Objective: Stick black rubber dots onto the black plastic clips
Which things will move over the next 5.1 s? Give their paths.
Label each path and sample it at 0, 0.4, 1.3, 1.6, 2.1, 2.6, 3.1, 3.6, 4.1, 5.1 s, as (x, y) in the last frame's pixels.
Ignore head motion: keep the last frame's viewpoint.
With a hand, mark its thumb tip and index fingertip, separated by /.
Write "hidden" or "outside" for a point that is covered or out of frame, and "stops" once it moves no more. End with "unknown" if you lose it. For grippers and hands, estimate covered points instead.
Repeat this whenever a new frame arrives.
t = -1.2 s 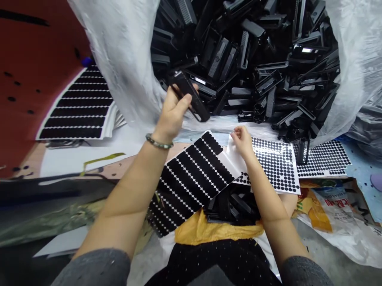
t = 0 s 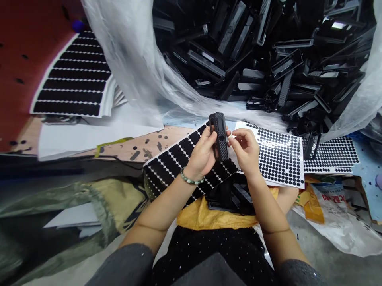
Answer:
black plastic clip: (220, 137) (218, 142) (219, 145) (221, 146) (226, 145) (238, 156) hidden hidden hidden hidden
black plastic clip: hidden hidden hidden hidden hidden hidden (229, 81) (228, 92) (233, 122) (189, 124)
left hand: (219, 129)/(220, 127) (215, 134)/(217, 130) (225, 138)/(226, 134) (227, 140)/(228, 135) (229, 151)/(232, 137) (238, 145)/(241, 136) (228, 104)/(230, 88) (226, 103)/(228, 91) (237, 135)/(240, 125) (191, 134)/(192, 137)
right hand: (228, 135)/(230, 136) (230, 134)/(233, 133) (230, 135)/(233, 140) (230, 135)/(233, 140) (235, 138)/(242, 123) (248, 143)/(245, 137) (254, 131)/(250, 130) (248, 125)/(251, 125) (244, 127)/(244, 130) (235, 142)/(238, 144)

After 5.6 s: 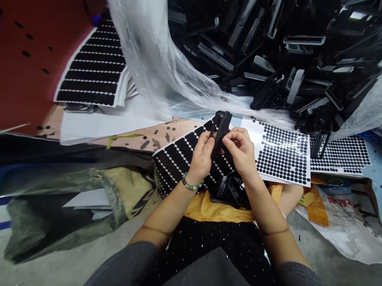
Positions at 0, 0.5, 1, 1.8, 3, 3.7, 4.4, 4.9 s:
black plastic clip: (220, 133) (220, 135) (218, 134) (229, 125) (240, 134) (249, 161) hidden hidden
black plastic clip: hidden hidden hidden hidden hidden hidden (242, 105) (241, 124)
left hand: (213, 135)/(216, 137) (214, 139)/(217, 140) (218, 137)/(217, 133) (234, 126)/(233, 124) (243, 143)/(241, 132) (257, 131)/(259, 127) (245, 108)/(244, 104) (243, 128)/(242, 124)

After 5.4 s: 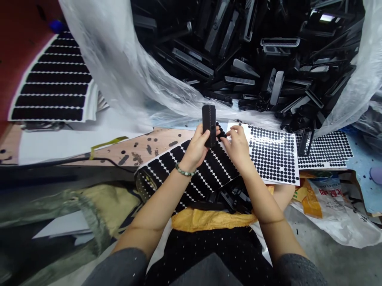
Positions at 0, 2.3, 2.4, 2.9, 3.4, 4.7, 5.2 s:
black plastic clip: hidden (207, 69) (206, 96) (213, 142) (212, 141) (219, 144) (220, 148)
left hand: (211, 128)/(211, 124) (211, 72)/(205, 72) (209, 89)/(206, 93) (210, 137)/(212, 136) (212, 142)/(212, 138) (220, 143)/(223, 137) (225, 149)/(225, 142)
right hand: (222, 137)/(224, 137) (249, 132)/(246, 132) (243, 126)/(240, 128) (229, 129)/(232, 130) (215, 145)/(217, 147) (225, 138)/(230, 142) (226, 139)/(233, 124)

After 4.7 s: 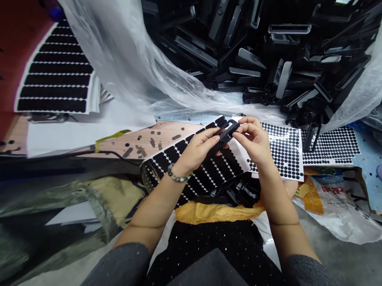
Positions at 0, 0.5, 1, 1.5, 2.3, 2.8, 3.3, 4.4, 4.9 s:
black plastic clip: (223, 137) (224, 142) (241, 182) hidden hidden hidden hidden hidden hidden
black plastic clip: hidden hidden hidden (229, 74) (215, 132) (219, 132) (214, 123) (223, 135) (226, 132)
left hand: (224, 137)/(227, 131) (229, 143)/(229, 136) (235, 108)/(240, 105) (232, 93)/(238, 85) (216, 130)/(213, 129) (217, 138)/(215, 133) (213, 121)/(211, 120) (223, 135)/(222, 132) (232, 142)/(224, 134)
right hand: (230, 131)/(234, 135) (230, 133)/(238, 117) (246, 150)/(240, 145) (264, 141)/(260, 137) (239, 126)/(242, 128) (220, 138)/(223, 141) (224, 126)/(224, 129) (232, 127)/(235, 133) (235, 128)/(240, 115)

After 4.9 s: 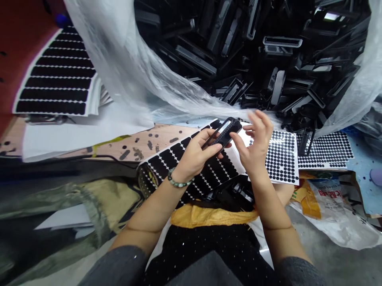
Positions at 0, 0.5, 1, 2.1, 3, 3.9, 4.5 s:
black plastic clip: (223, 135) (232, 192) hidden hidden hidden hidden hidden
black plastic clip: hidden hidden hidden (213, 127) (201, 128) (212, 141) (211, 141)
left hand: (228, 144)/(220, 137) (236, 106)/(238, 101) unknown
right hand: (231, 131)/(235, 119) (247, 142)/(242, 139) (253, 127)/(254, 128) (219, 128)/(229, 125) (227, 136)/(226, 140) (231, 137)/(233, 145) (233, 140)/(243, 129)

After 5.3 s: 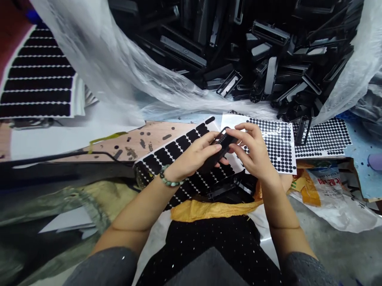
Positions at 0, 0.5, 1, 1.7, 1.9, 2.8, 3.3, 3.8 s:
black plastic clip: (217, 149) (220, 145) (232, 158) hidden hidden hidden hidden hidden
black plastic clip: hidden hidden hidden (222, 65) (218, 115) (223, 129) (244, 126) (244, 126)
left hand: (225, 144)/(229, 138) (229, 150)/(223, 146) (234, 142)/(234, 143) (221, 76)/(218, 78) (217, 120)/(218, 117) (221, 133)/(223, 129) (235, 134)/(238, 131) (238, 138)/(241, 137)
right hand: (230, 143)/(222, 134) (230, 143)/(240, 127) (240, 143)/(235, 137) (248, 126)/(246, 126) (245, 125)/(246, 124) (223, 130)/(239, 127) (244, 134)/(240, 135) (246, 140)/(239, 139)

